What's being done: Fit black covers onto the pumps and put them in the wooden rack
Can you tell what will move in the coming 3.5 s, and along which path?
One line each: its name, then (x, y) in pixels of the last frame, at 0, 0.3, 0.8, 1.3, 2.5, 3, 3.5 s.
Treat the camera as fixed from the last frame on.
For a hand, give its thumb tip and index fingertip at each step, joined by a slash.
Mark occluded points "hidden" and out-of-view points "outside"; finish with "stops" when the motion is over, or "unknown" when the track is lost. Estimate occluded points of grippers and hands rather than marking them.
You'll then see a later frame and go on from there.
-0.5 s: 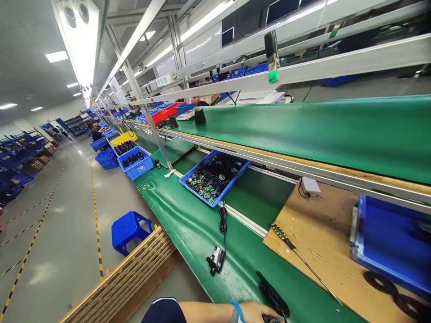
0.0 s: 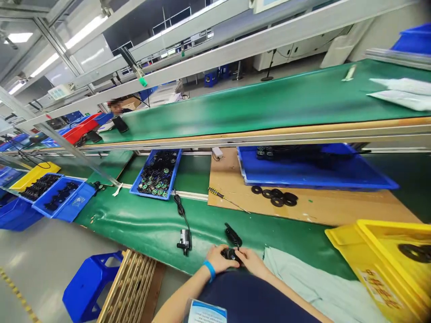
black pump with bundled cord: (231, 255) (218, 251) (197, 228) (193, 222) (193, 219) (204, 233) (213, 257)
left hand: (241, 266)/(232, 250) (218, 261)/(217, 242) (196, 232)/(200, 225) (194, 224)/(194, 216) (190, 227)/(195, 217) (200, 234)/(203, 227) (220, 271)/(208, 258)
right hand: (236, 248)/(237, 244) (236, 256)/(231, 246) (228, 255)/(217, 241) (217, 245)/(213, 234) (216, 251)/(212, 246) (233, 241)/(233, 239) (209, 223)/(210, 221)

